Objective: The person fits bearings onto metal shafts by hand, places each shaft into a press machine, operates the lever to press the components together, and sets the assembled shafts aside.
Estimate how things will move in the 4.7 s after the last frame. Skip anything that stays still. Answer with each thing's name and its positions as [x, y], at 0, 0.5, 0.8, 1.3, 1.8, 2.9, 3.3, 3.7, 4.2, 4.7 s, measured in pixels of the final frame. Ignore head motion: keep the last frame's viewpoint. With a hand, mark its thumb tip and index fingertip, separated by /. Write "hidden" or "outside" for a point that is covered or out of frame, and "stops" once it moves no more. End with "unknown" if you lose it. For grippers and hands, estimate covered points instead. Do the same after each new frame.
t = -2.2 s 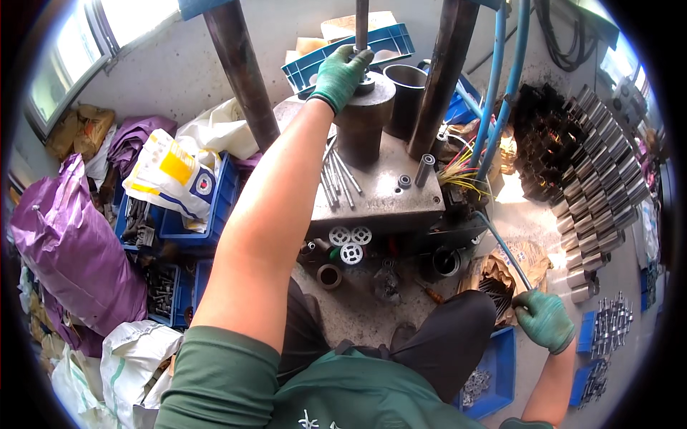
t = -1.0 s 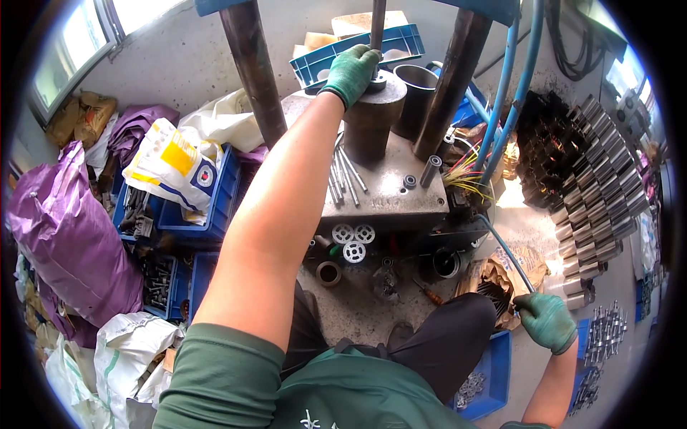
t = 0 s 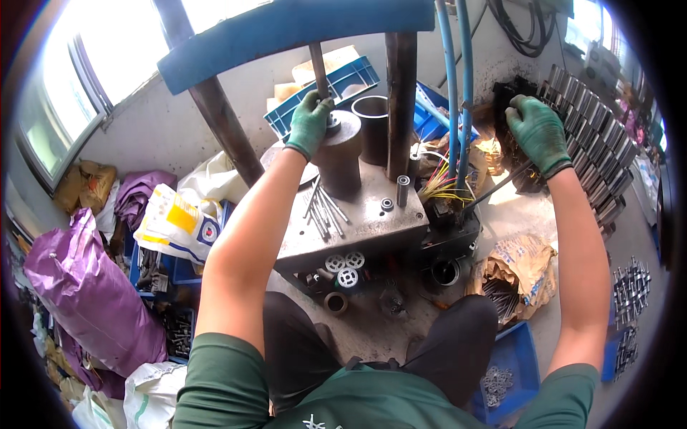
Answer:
blue press lever with ball knob: [502, 182] [504, 190] [508, 200] [513, 239] stops
long steel pressing sleeve: [319, 69] [357, 175] [356, 216] stops
steel shaft with rotor and bearing: [328, 118] [378, 245] [376, 260] [348, 260] [280, 211] [284, 208] [273, 207] stops
thin steel shaft: hidden hidden hidden hidden hidden hidden [313, 193] [322, 194] [394, 237] [394, 239]
small ring bearing: hidden hidden hidden hidden hidden hidden hidden [418, 177] [401, 203] [399, 211]
left hand: [330, 100]/[331, 98] [365, 209]/[384, 224] [366, 233]/[379, 240] [351, 246]/[354, 245] [259, 210]/[263, 210] [253, 210]/[257, 213] [316, 210]/[305, 198] [330, 215]/[329, 202] [390, 271]/[396, 256] [390, 271]/[395, 255]
right hand: [511, 108]/[516, 109] [519, 123]/[522, 119] [528, 143]/[529, 138] [477, 281]/[474, 265] [397, 261]/[392, 252] [415, 198]/[417, 178] [405, 191]/[406, 173] [417, 183]/[415, 173] [406, 206]/[400, 193] [405, 206]/[393, 208]

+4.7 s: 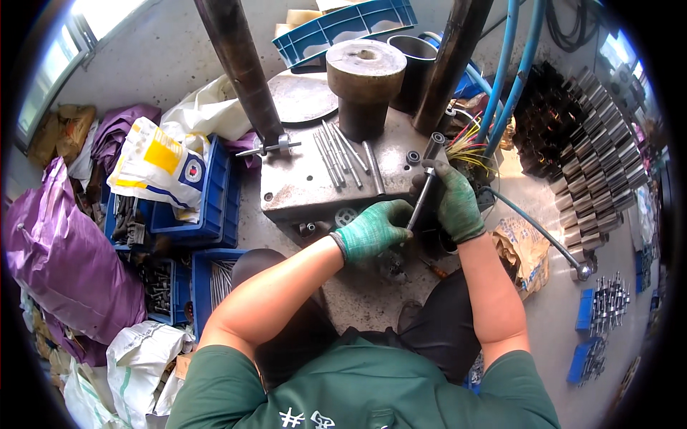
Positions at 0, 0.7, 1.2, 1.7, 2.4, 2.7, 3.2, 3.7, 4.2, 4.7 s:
thin steel shaft: [420, 201] [416, 196] [437, 169] [435, 161] [497, 245] [500, 344] hidden hidden hidden hidden
small ring bearing: [430, 169] [429, 175] [447, 150] [443, 150] hidden hidden hidden hidden hidden hidden
left hand: [411, 237]/[417, 218] [404, 225]/[407, 207] [366, 162]/[361, 143] [360, 188]/[352, 156] [347, 170]/[343, 155] [342, 175]/[344, 158] [301, 143]/[291, 132] [304, 144]/[295, 134] stops
right hand: [439, 165]/[423, 164] [436, 170]/[419, 165] [440, 153]/[439, 137] [431, 149]/[427, 143] [491, 252]/[491, 242] [496, 347]/[501, 340] [461, 358]/[470, 344] [465, 358]/[470, 350] [477, 343]/[480, 344] [475, 345]/[482, 349]

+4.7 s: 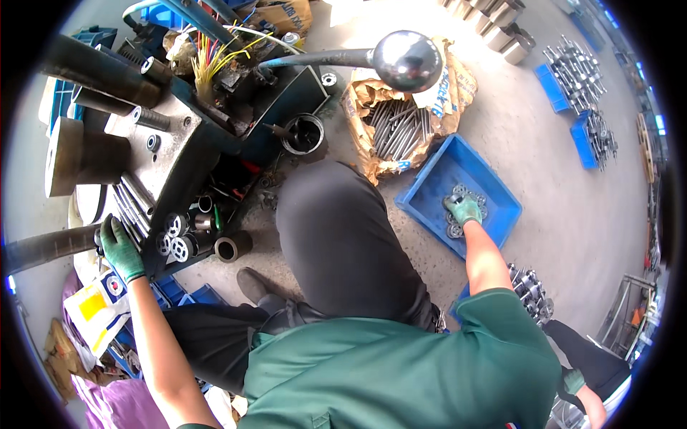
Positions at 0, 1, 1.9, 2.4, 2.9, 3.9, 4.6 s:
blue press lever with ball knob: [331, 57] [331, 57] [331, 57] [331, 57] [331, 57] [266, 39] outside
long steel pressing sleeve: [137, 193] [137, 193] [137, 193] [138, 195] [141, 190] [72, 227] hidden
thin steel shaft: hidden [467, 198] [201, 201] [208, 197] [201, 194] [89, 225] [51, 144]
round slotted metal rotor: hidden [445, 154] [40, 189] [53, 141] [53, 154] stops
small ring bearing: hidden [460, 188] [198, 199] [209, 198] [188, 187] hidden [42, 142]
left hand: [113, 219]/[110, 216] [185, 240]/[184, 219] [223, 211]/[224, 200] [235, 212]/[235, 201] [203, 192]/[215, 184] [89, 221]/[68, 211] [40, 138]/[33, 140]
right hand: [446, 202]/[459, 199] [457, 174]/[437, 138] [54, 195]/[45, 155] [58, 146]/[58, 115] [56, 132]/[55, 116] unknown

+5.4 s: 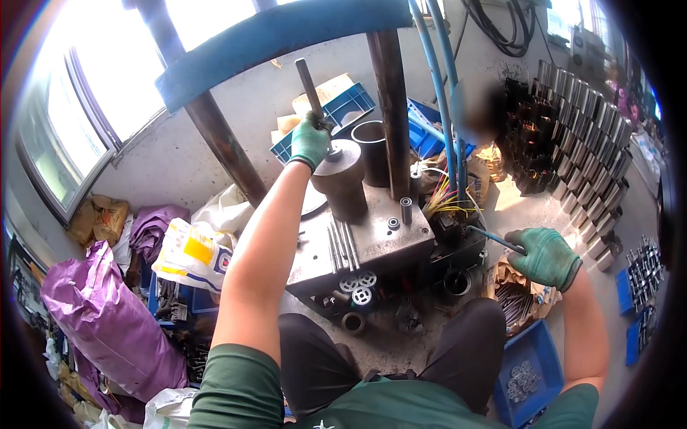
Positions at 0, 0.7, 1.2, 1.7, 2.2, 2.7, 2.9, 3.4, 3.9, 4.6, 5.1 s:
blue press lever with ball knob: [507, 245] [498, 262] [496, 262] [497, 260] [502, 200] [502, 264] [501, 258] [503, 262] [503, 257] [506, 224] [496, 191]
long steel pressing sleeve: [309, 88] [311, 85] [314, 84] [317, 89] [320, 90] [319, 92] [316, 93] [317, 94] [319, 97] [319, 100] [310, 102]
left hand: [329, 126]/[324, 117] [328, 128]/[329, 129] [331, 126]/[332, 129] [332, 126]/[333, 127] [334, 129]/[336, 130] [335, 128]/[337, 129] [332, 130]/[333, 132] [327, 123]/[332, 126] [329, 127]/[333, 130] [330, 127]/[333, 126] [326, 131]/[325, 126]
right hand: [516, 258]/[512, 241] [513, 310]/[518, 309] [515, 307]/[521, 308] [519, 304]/[520, 298] [530, 133]/[527, 124] [519, 319]/[520, 313] [521, 303]/[521, 298] [521, 308]/[522, 306] [527, 297]/[519, 289] [534, 184]/[535, 175] [501, 115]/[504, 118]

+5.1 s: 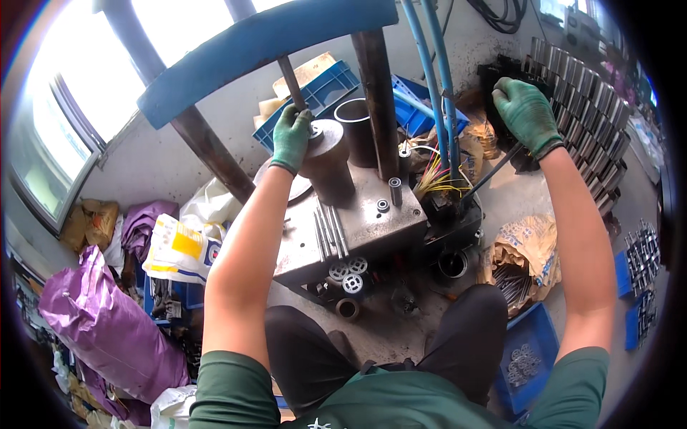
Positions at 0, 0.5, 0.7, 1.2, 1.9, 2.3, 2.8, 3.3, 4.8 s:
blue press lever with ball knob: [494, 171] [499, 179] [506, 185] [512, 211] [512, 209] [517, 223] stops
long steel pressing sleeve: [291, 83] [338, 180] [354, 224] stops
thin steel shaft: [309, 124] [370, 247] [376, 272] [367, 274] [270, 210] [264, 212] stops
thin steel shaft: hidden hidden hidden hidden [325, 233] [325, 233] [319, 227] [307, 225] [394, 237]
round slotted metal rotor: [315, 134] [374, 259] [379, 275] [373, 289] [278, 208] [273, 210] stops
small ring bearing: hidden hidden [371, 255] [368, 267] [290, 236] [254, 220] stops
small ring bearing: hidden hidden hidden hidden hidden hidden [403, 178] [400, 183] [391, 225]
left hand: [308, 112]/[308, 107] [352, 217]/[372, 229] [364, 242]/[377, 250] [373, 266]/[380, 271] [252, 213]/[257, 212] [322, 229]/[313, 220] [318, 242]/[309, 222] [311, 228]/[325, 221] [395, 258]/[398, 247]
right hand: [497, 89]/[500, 92] [507, 105]/[510, 106] [518, 123]/[519, 122] [540, 186]/[539, 180] [537, 193]/[538, 185] [419, 228]/[412, 212] [404, 193]/[402, 175] [398, 188]/[397, 175] [393, 217]/[384, 218]

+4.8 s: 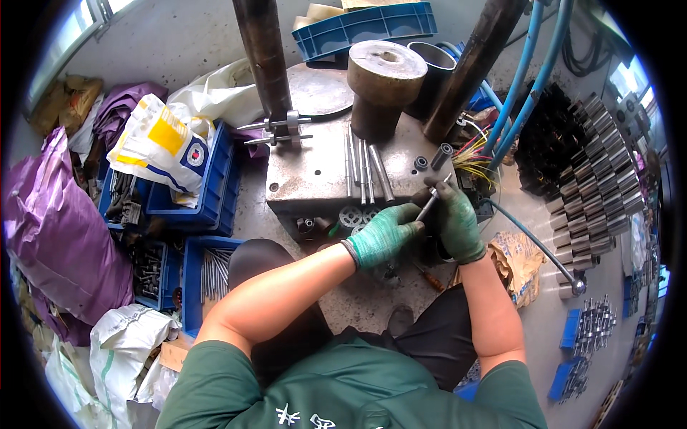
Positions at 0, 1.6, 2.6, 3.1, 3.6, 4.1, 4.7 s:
thin steel shaft: [429, 204] hidden [469, 380] [484, 373] [508, 360] [455, 254] [412, 233]
round slotted metal rotor: hidden hidden hidden hidden [518, 338] [465, 218] [421, 59]
small ring bearing: [436, 191] hidden hidden hidden [511, 354] [456, 249] [411, 228]
left hand: [423, 227]/[424, 214] [317, 141]/[312, 130] [323, 140]/[316, 130] [316, 136]/[315, 127] [401, 227]/[407, 213] [432, 272]/[446, 250] [422, 252]/[425, 248]
right hand: [444, 183]/[428, 179] [458, 362]/[471, 358] [455, 363]/[467, 359] [467, 361]/[464, 365] [520, 347]/[517, 325] [466, 246]/[467, 204] [421, 70]/[428, 44]

